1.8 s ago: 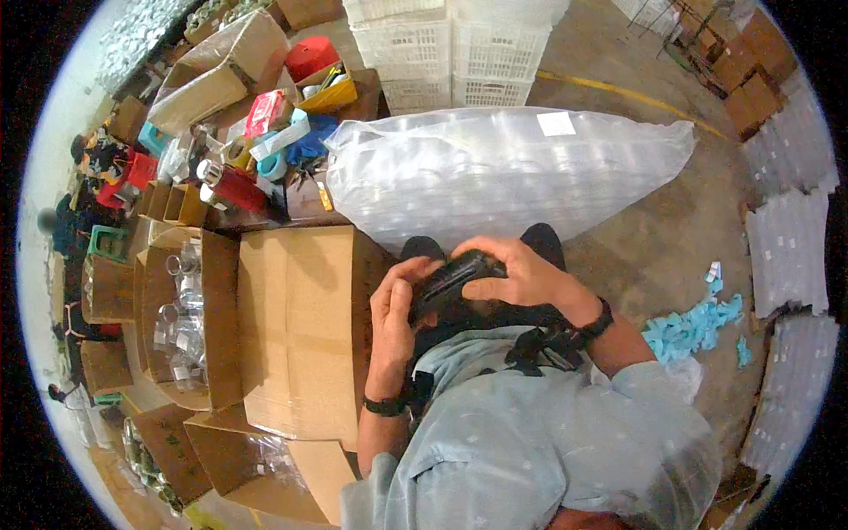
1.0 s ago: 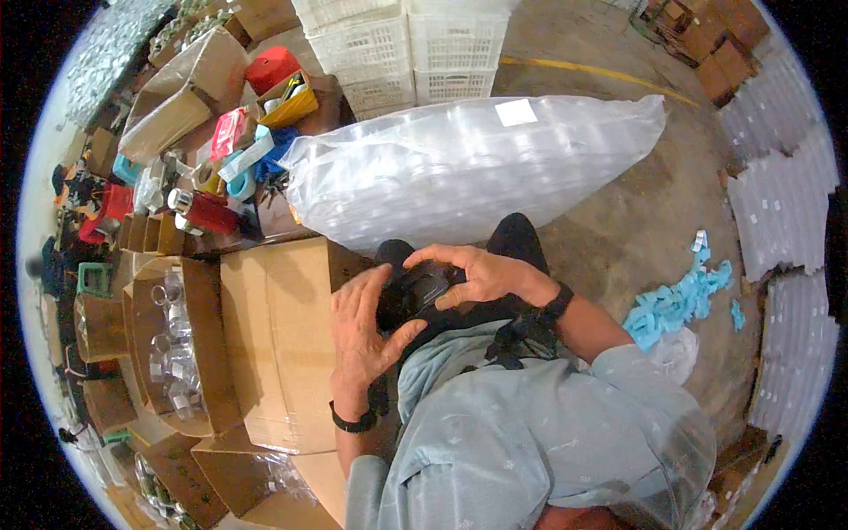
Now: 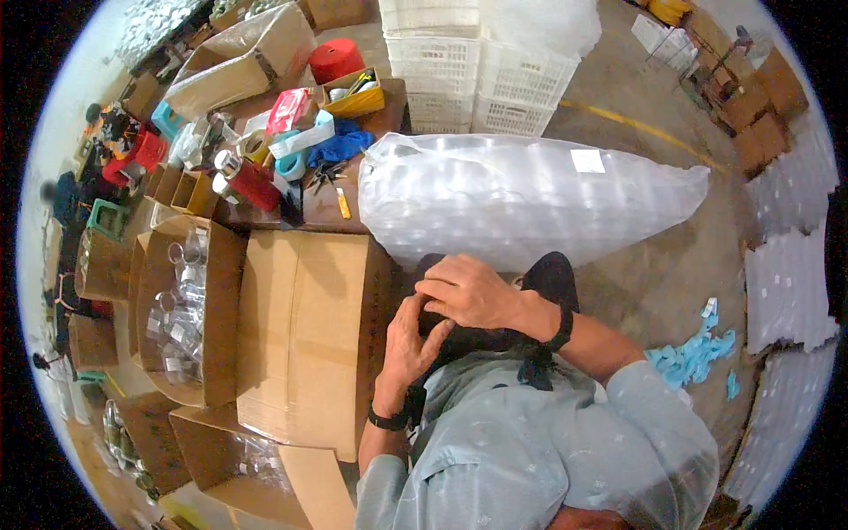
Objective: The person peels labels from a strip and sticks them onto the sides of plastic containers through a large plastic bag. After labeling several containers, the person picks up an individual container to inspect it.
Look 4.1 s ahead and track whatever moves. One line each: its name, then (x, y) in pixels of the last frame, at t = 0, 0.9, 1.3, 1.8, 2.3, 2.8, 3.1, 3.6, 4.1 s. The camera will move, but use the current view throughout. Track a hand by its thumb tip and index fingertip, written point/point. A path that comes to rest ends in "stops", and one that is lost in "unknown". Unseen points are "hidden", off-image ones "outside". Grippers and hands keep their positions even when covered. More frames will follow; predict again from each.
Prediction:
small black device: (432, 310) (341, 205) (355, 174) (366, 151) (362, 157) (362, 157) (362, 157) (362, 157) hidden
yellow utility knife: (343, 203) (343, 203) (343, 203) (343, 203) (343, 203) (345, 203) (344, 212) (347, 201) (369, 175)
left hand: (451, 319)/(431, 294) (350, 209)/(333, 202) (361, 180)/(341, 171) (365, 158)/(354, 145) (324, 208)/(316, 207) (346, 208)/(336, 205) (341, 216)/(333, 216) (351, 208)/(340, 204) (408, 194)/(415, 170)
right hand: (434, 305)/(424, 285) (536, 180)/(538, 155) (533, 183)/(536, 161) stops

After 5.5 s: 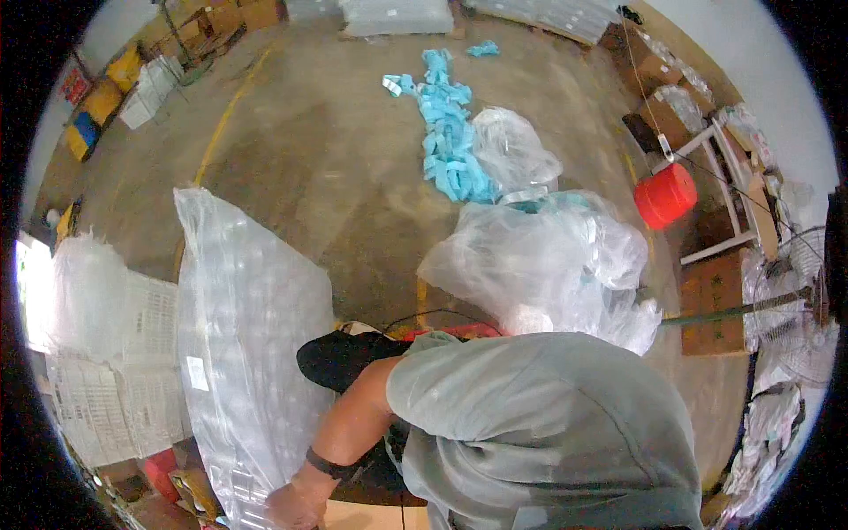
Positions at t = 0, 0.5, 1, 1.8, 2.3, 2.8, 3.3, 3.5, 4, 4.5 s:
large plastic bag of clear containers: hidden (255, 343) (244, 380) (234, 375) (236, 379) (234, 403) (232, 385) (232, 383) (228, 384) (222, 386)

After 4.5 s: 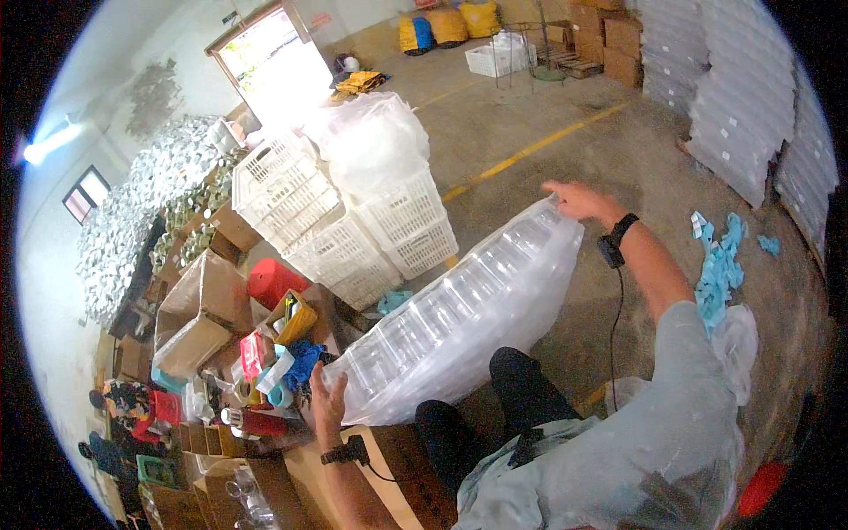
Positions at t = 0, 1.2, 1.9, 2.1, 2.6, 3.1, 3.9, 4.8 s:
large plastic bag of clear containers: (458, 315) (459, 318) (458, 317) (461, 317) (466, 315) (482, 313) (476, 323) (483, 318)
right hand: (558, 200)/(549, 191) (555, 201)/(556, 200) (551, 199)/(549, 197) (547, 200)/(539, 197) (548, 200)/(547, 201) (563, 216)/(554, 214) (556, 242)/(561, 215) (568, 249)/(561, 208)

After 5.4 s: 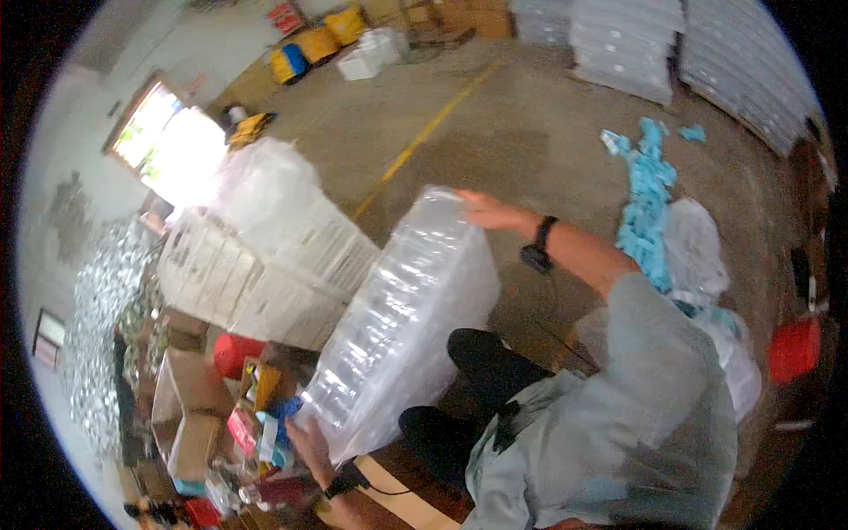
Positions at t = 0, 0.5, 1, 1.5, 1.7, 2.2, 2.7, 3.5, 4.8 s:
large plastic bag of clear containers: (404, 318) (401, 325) (401, 326) (395, 335) (395, 337) (397, 332) (398, 333) (406, 327) (421, 293)
left hand: (309, 416)/(285, 412) (311, 416)/(287, 414) (305, 414)/(281, 411) (300, 450)/(290, 444) (319, 447)/(301, 443) (323, 446)/(302, 439) (323, 446)/(303, 436) (362, 451)/(327, 446) (503, 373)/(496, 359)
right hand: (463, 214)/(450, 192) (466, 211)/(447, 189) (457, 211)/(453, 182) (454, 208)/(458, 178) (453, 212)/(459, 180) (460, 213)/(459, 182) (462, 214)/(459, 189) (526, 287)/(528, 276) (707, 360)/(705, 363)

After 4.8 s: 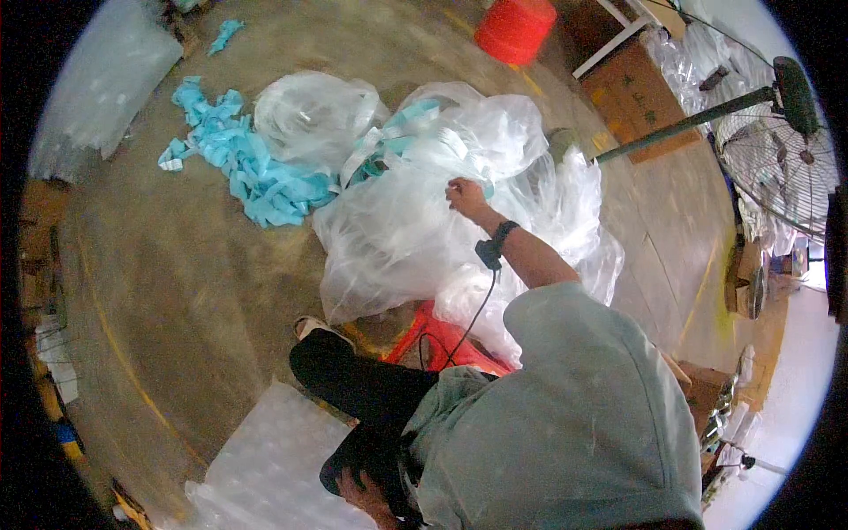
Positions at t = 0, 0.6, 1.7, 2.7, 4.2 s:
long strip of white labels on blue backing: (384, 138) (384, 138) (381, 144) (347, 296) (329, 435)
left hand: (363, 469)/(348, 465) (365, 500)/(354, 499) (368, 498)/(362, 495) (343, 470)/(313, 456) (358, 495)/(333, 488)
right hand: (444, 188)/(447, 185) (450, 146)/(454, 139) (447, 164)/(444, 161) (324, 482)/(315, 482) (329, 526)/(316, 528)

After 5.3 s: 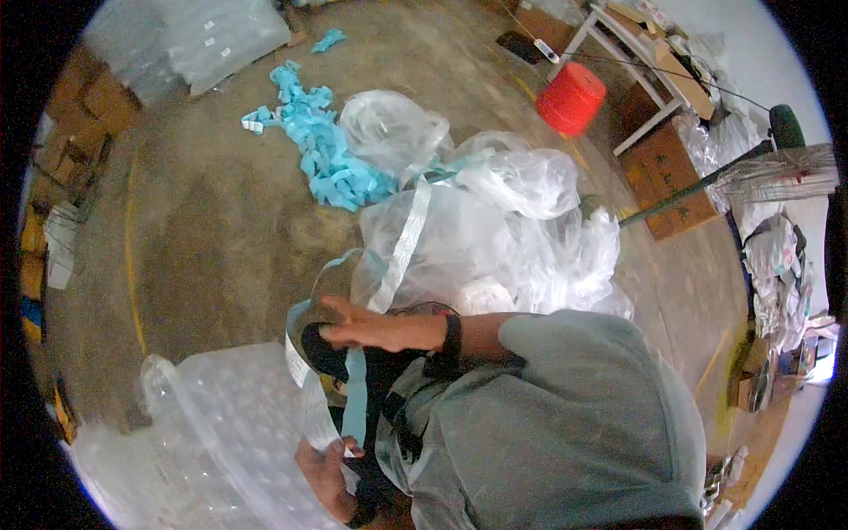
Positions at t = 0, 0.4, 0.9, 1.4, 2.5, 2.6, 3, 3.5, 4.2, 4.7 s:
long strip of white labels on blue backing: (313, 384) (322, 394) (292, 332) (294, 387) (250, 395) (249, 397) (240, 388) (266, 365) (224, 308) (273, 305)
left hand: (337, 436)/(331, 422) (349, 416)/(340, 400) (347, 449)/(337, 430) (315, 412)/(310, 398) (216, 417)/(205, 397) (213, 417)/(204, 398) (201, 417)/(192, 397) (249, 360)/(247, 346) (345, 381)/(333, 362) (325, 389)/(323, 377)
right hand: (321, 330)/(316, 300) (304, 371)/(293, 368) (265, 192)/(261, 200) (322, 333)/(296, 315) (322, 380)/(307, 373) (317, 370)/(307, 366) (307, 347)/(299, 344) (256, 318)/(248, 338) (141, 180)/(139, 205) (276, 154)/(266, 184)

